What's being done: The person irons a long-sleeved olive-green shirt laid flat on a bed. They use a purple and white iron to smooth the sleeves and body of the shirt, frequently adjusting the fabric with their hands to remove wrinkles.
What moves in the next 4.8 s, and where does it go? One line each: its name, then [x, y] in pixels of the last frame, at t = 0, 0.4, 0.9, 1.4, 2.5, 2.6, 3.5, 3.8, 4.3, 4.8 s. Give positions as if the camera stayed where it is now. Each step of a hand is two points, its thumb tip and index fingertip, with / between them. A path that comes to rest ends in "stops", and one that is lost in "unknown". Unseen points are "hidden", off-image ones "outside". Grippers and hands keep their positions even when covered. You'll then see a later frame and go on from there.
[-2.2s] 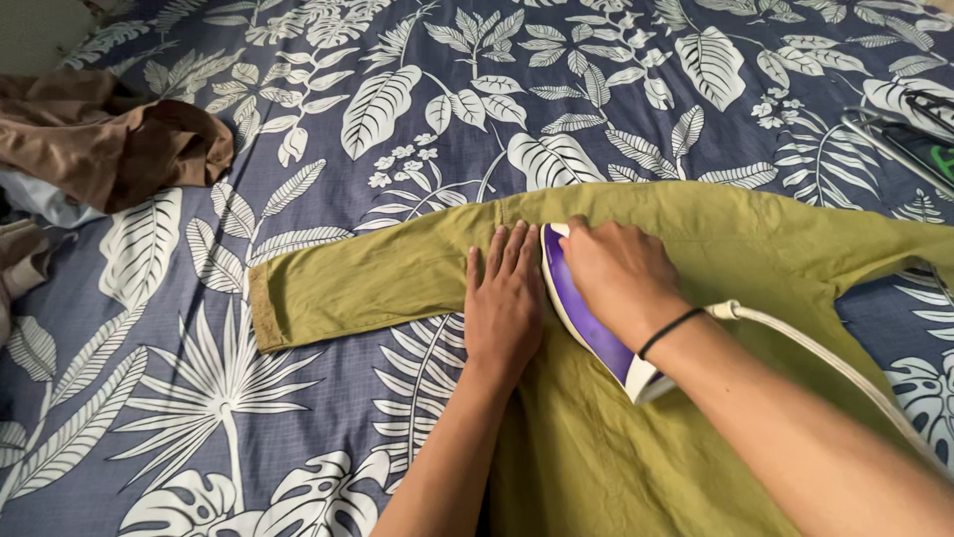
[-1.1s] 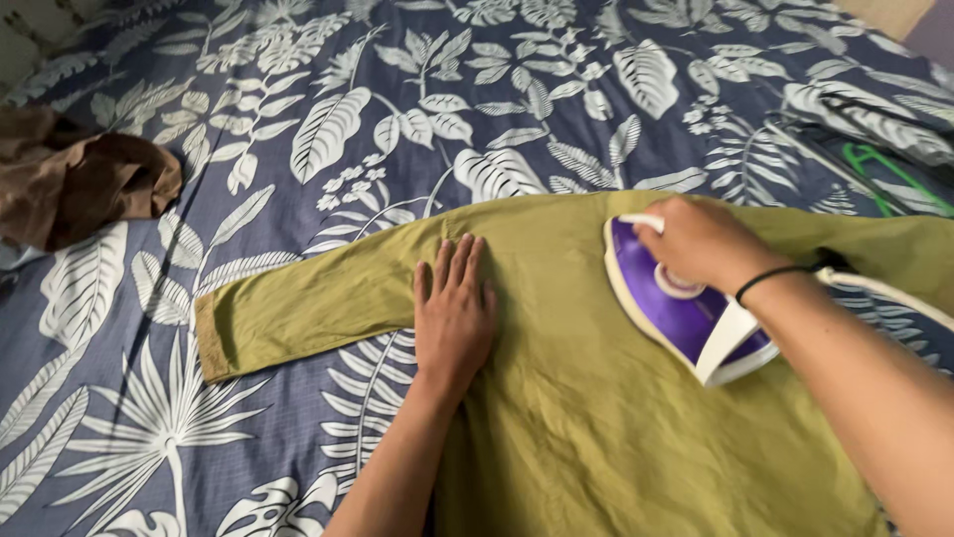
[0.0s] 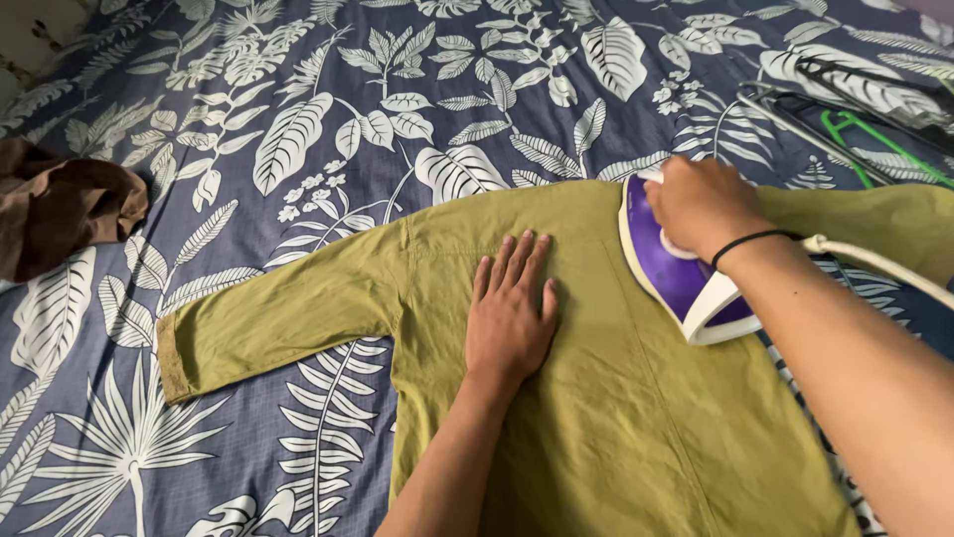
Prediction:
purple and white iron: [686, 264] [692, 318] [738, 439] [704, 468] [891, 376] [875, 407] stops
olive-green long-sleeved shirt: [589, 373] [589, 373] [589, 373] [589, 373] [589, 373] [619, 392] [509, 369] [512, 365] [501, 357] [547, 332]
left hand: [550, 286]/[542, 236] [547, 293]/[531, 244] [482, 351]/[455, 298] [441, 378]/[422, 369] [428, 389]/[426, 410] [431, 406]/[430, 433] [369, 500]/[362, 507] [213, 347]/[171, 369] [120, 332]/[64, 325] [368, 233]/[361, 219]
right hand: [649, 187]/[672, 192] [644, 230]/[667, 231] [650, 314]/[661, 313] [628, 328]/[636, 320] [775, 263]/[783, 237] [680, 251]/[679, 215] [374, 214]/[380, 208] [410, 229]/[401, 202] [451, 225]/[445, 192] [576, 191]/[582, 178]

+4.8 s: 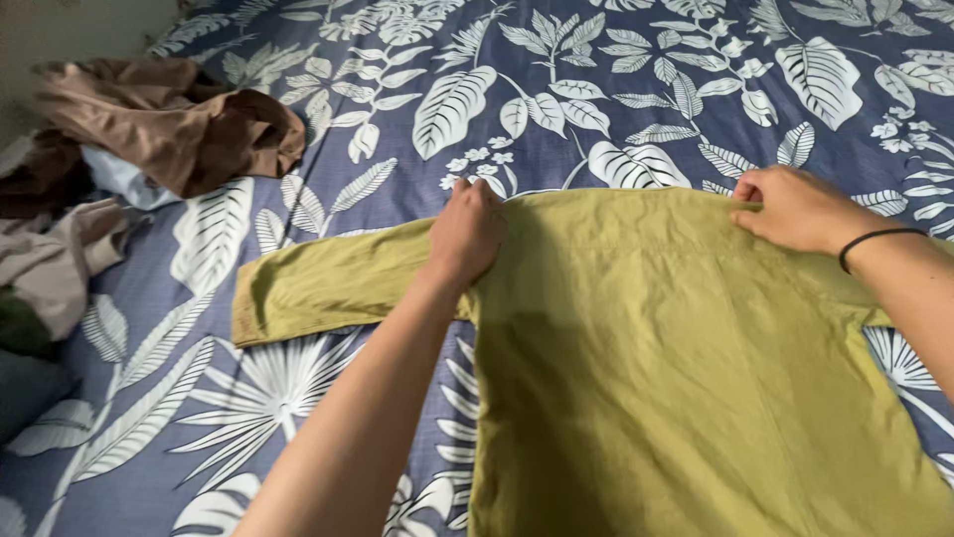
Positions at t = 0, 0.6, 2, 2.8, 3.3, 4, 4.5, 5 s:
olive-green long-sleeved shirt: [678, 365] [656, 338] [667, 406] [653, 427] [637, 410] [647, 398] stops
left hand: [497, 218]/[490, 202] [505, 187]/[494, 151] [480, 512]/[457, 517] [531, 406]/[508, 343] [529, 408]/[505, 344] [535, 414]/[512, 349] [531, 409]/[509, 344] [505, 378]/[491, 319]
right hand: [732, 215]/[739, 202] [683, 200]/[698, 155] [859, 488]/[907, 420] [551, 378]/[564, 316] [725, 397]/[740, 331] [776, 410]/[784, 350] outside outside

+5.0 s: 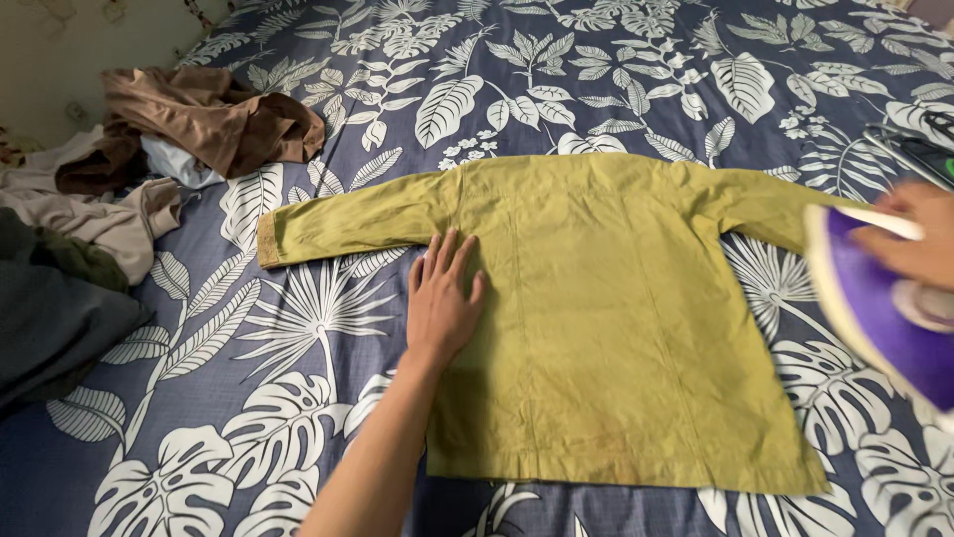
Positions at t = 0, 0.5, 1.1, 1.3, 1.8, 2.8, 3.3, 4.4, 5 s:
purple and white iron: [891, 306] [552, 282] [497, 257] [485, 234] [498, 261] [466, 247] [525, 243] [646, 234] [677, 251]
left hand: [481, 276]/[470, 233] [468, 269]/[452, 227] [448, 269]/[444, 230] [446, 266]/[443, 230] [446, 269]/[444, 233] [445, 270]/[444, 233] [453, 272]/[457, 238] [497, 254]/[489, 215] [558, 242]/[553, 199]
right hand: [848, 241]/[877, 199] [539, 242]/[542, 219] [503, 214]/[505, 205] [492, 193]/[497, 188] [490, 228]/[486, 217] [474, 202]/[490, 204] [511, 199]/[527, 203] [618, 189]/[630, 183] [634, 210]/[647, 212]

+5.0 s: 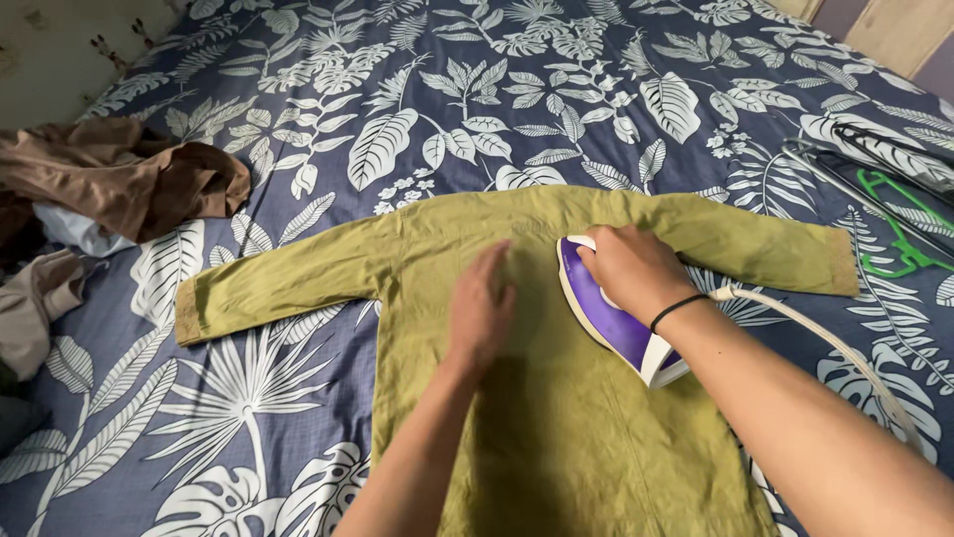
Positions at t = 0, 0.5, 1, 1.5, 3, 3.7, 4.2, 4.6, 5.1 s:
purple and white iron: [620, 313] [632, 293] [635, 310] [616, 282] [609, 256] [586, 254] [596, 257] [557, 269] [506, 245]
left hand: [509, 288]/[500, 243] [526, 288]/[524, 244] [516, 282]/[509, 244] [519, 267]/[518, 226] [518, 264]/[495, 222] [517, 261]/[489, 222] [516, 262]/[488, 225] [449, 270]/[431, 236] [397, 271]/[368, 235]
right hand: [583, 251]/[597, 251] [601, 232]/[607, 228] [595, 252]/[595, 243] [590, 221]/[607, 222] [572, 201]/[578, 199] [550, 200]/[557, 198] [553, 208]/[558, 205] [507, 231]/[507, 218] [460, 203]/[471, 192]

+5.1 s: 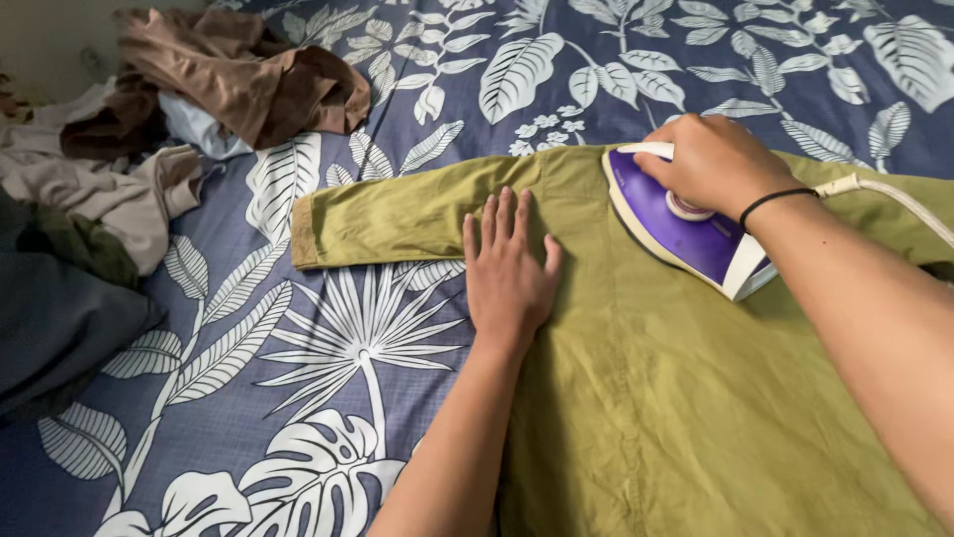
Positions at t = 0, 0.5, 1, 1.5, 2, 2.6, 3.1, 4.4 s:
purple and white iron: [689, 227] [688, 235] [621, 263] [596, 232] [614, 262] [570, 224] [570, 233] [474, 227]
left hand: [550, 240]/[519, 191] [547, 240]/[514, 191] [544, 240]/[507, 190] [531, 237]/[509, 209] [349, 219]/[302, 204] [283, 229]/[270, 240] [269, 229]/[243, 212] [262, 231]/[259, 229]
right hand: [640, 165]/[648, 153] [627, 178]/[636, 169] [560, 202]/[569, 190] [547, 165]/[557, 162] [549, 199]/[556, 190] [515, 158]/[533, 153] [488, 182]/[511, 190] [392, 210]/[435, 196]

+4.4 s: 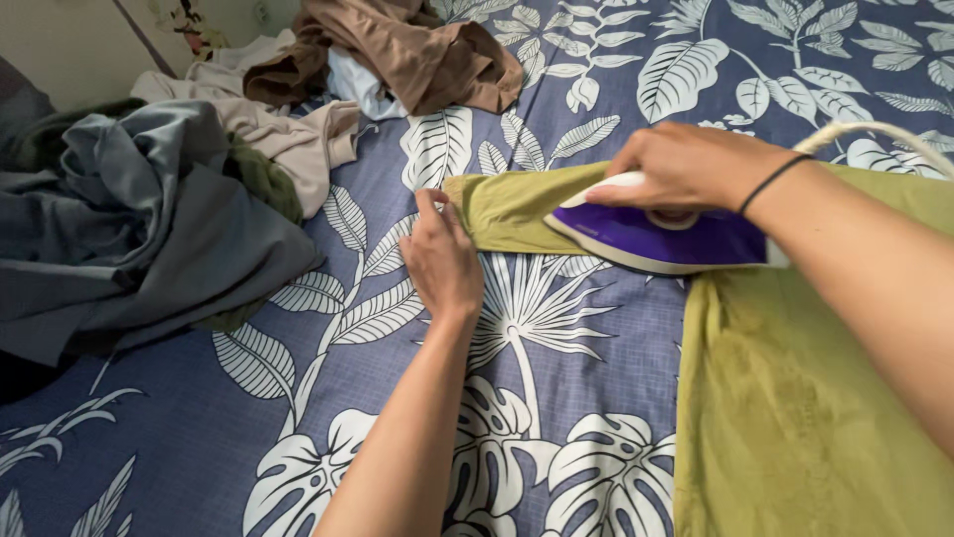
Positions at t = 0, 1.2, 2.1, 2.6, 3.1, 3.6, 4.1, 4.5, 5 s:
purple and white iron: [668, 231] [874, 382] outside outside [953, 490] outside outside outside outside
left hand: [449, 203]/[444, 201] [702, 301]/[684, 306] [718, 434]/[691, 445] [702, 442]/[685, 443] [695, 440]/[681, 442] [738, 430]/[728, 402] [765, 421]/[770, 357] [787, 414]/[779, 355] [808, 374]/[805, 310]
right hand: [590, 201]/[621, 193] [833, 285]/[826, 270] [819, 432]/[793, 405] outside/[842, 479] [857, 401]/[845, 374] outside/[858, 509] outside outside outside

